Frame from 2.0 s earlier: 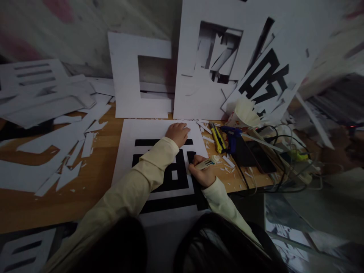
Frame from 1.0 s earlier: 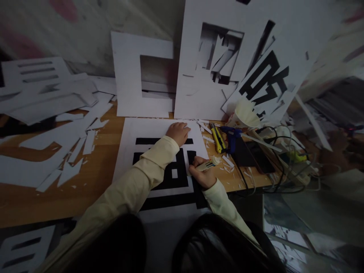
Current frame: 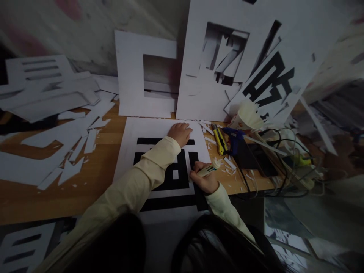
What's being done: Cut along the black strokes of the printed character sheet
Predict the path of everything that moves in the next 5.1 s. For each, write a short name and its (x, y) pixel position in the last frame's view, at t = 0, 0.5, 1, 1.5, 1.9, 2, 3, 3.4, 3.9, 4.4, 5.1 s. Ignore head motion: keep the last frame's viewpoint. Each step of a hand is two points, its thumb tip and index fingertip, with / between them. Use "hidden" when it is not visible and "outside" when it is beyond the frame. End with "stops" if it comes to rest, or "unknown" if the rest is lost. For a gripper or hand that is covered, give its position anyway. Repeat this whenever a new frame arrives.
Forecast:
cream pen-shaped craft knife: (207, 170) (208, 168) (207, 173) (207, 173) (208, 170) (208, 171) (209, 176) (210, 177) (210, 176) (212, 171) (209, 168)
left hand: (188, 134)/(192, 131) (188, 134)/(192, 131) (188, 134)/(192, 131) (188, 134)/(192, 131) (188, 134)/(191, 131) (188, 134)/(191, 131) (188, 134)/(192, 131) (188, 134)/(192, 131) (188, 134)/(192, 131) (188, 134)/(192, 131) (167, 148)/(172, 142)
right hand: (190, 171)/(199, 175) (190, 170)/(199, 175) (191, 176)/(200, 179) (190, 174)/(200, 178) (189, 167)/(199, 175) (189, 168)/(199, 175) (190, 176)/(200, 181) (190, 173)/(201, 181) (190, 173)/(201, 180) (193, 166)/(200, 174) (195, 162)/(201, 170)

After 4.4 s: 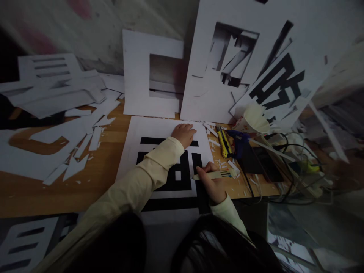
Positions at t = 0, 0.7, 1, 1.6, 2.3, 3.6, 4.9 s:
cream pen-shaped craft knife: (216, 174) (213, 171) (213, 172) (179, 141) (169, 142) stops
left hand: (192, 135)/(196, 132) (170, 148)/(176, 142) (158, 158)/(161, 143) (158, 158)/(160, 144) (149, 146)/(158, 143) stops
right hand: (196, 168)/(203, 177) (198, 164)/(205, 173) (198, 165)/(204, 173) (164, 135)/(175, 144) (156, 138)/(165, 145) stops

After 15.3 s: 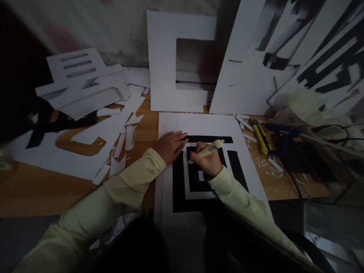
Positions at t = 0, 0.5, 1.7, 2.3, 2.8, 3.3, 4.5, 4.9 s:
cream pen-shaped craft knife: (207, 150) (208, 150) (208, 152) (208, 158) (209, 157) (207, 158) (211, 155) (209, 153)
left hand: (183, 146)/(188, 142) (183, 146)/(189, 142) (183, 146)/(189, 142) (183, 146)/(189, 141) (183, 146)/(189, 142) (183, 146)/(188, 142) (183, 147)/(188, 142) (179, 166)/(184, 158)

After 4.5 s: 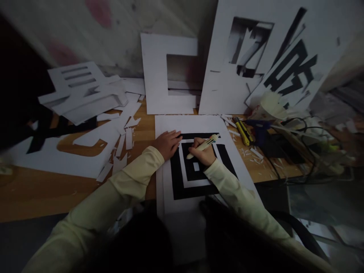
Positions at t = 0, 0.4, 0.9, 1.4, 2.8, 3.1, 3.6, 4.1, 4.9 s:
cream pen-shaped craft knife: (202, 146) (201, 144) (203, 147) (200, 147) (202, 151) stops
left hand: (178, 143)/(183, 139) (176, 160)/(181, 153) (176, 162)/(180, 156) (176, 163)/(180, 161) (172, 164)/(181, 160) (173, 169)/(181, 159) (173, 177)/(181, 160) stops
right hand: (188, 149)/(197, 151) (187, 144)/(194, 148) (186, 148)/(195, 152) (186, 149)/(194, 153) (186, 149)/(194, 154) (185, 151)/(194, 156) (185, 153)/(194, 158) stops

